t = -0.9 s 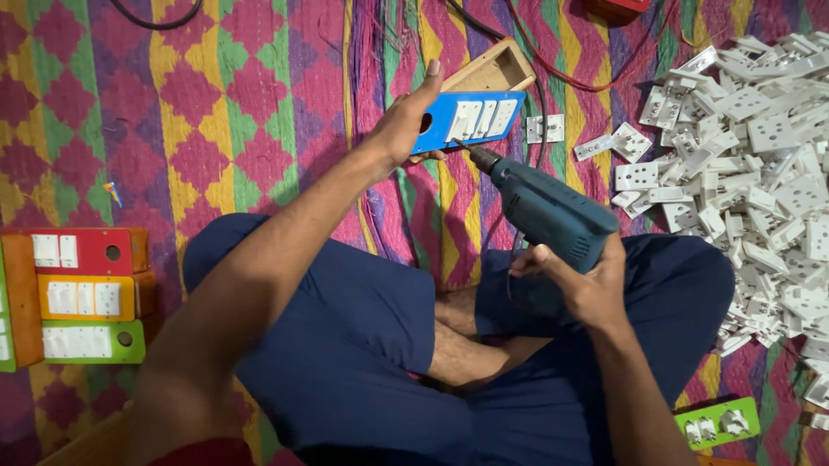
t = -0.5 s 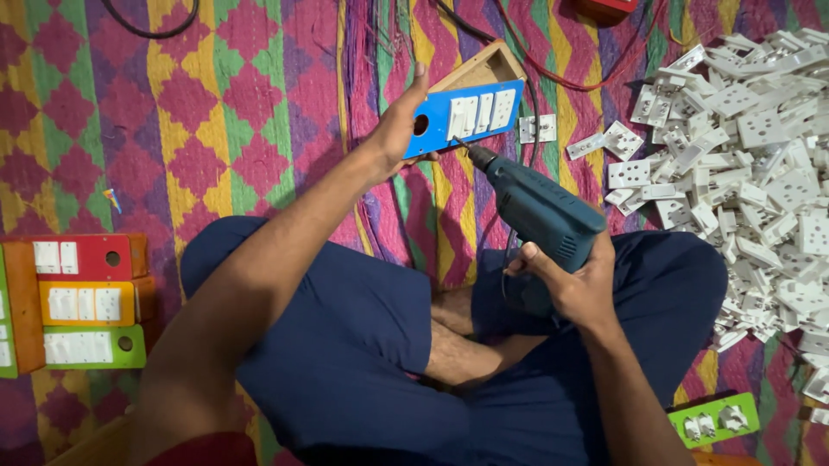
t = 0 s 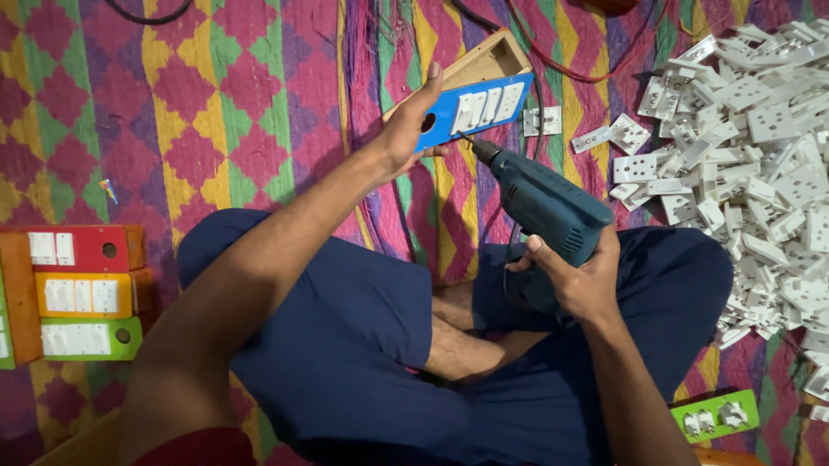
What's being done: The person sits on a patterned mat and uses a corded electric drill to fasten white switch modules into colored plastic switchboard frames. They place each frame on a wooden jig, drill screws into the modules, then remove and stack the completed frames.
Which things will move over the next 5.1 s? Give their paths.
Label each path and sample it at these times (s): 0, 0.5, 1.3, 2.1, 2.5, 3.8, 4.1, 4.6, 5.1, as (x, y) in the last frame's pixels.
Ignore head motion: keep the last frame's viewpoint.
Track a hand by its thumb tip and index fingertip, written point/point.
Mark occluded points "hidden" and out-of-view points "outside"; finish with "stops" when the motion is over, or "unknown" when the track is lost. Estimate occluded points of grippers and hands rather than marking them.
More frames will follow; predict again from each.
blue switchboard panel with white switches: (474, 110) (471, 110) (463, 127) (453, 132) (456, 121) (450, 122) stops
teal corded electric drill: (549, 207) (578, 202) (587, 197) (579, 197) (591, 190) (573, 203) (572, 203) (570, 203) (559, 203)
left hand: (434, 71)/(468, 89) (443, 68)/(477, 87) (453, 79)/(480, 100) (460, 75)/(467, 113) (469, 49)/(471, 99) (462, 65)/(466, 103) (463, 63)/(466, 105) (460, 63)/(462, 109) (462, 69)/(455, 126)
right hand: (530, 237)/(552, 204) (566, 233)/(580, 198) (573, 227)/(577, 201) (563, 226)/(567, 201) (579, 221)/(582, 193) (565, 236)/(568, 205) (565, 236)/(567, 204) (561, 236)/(566, 204) (548, 236)/(555, 203)

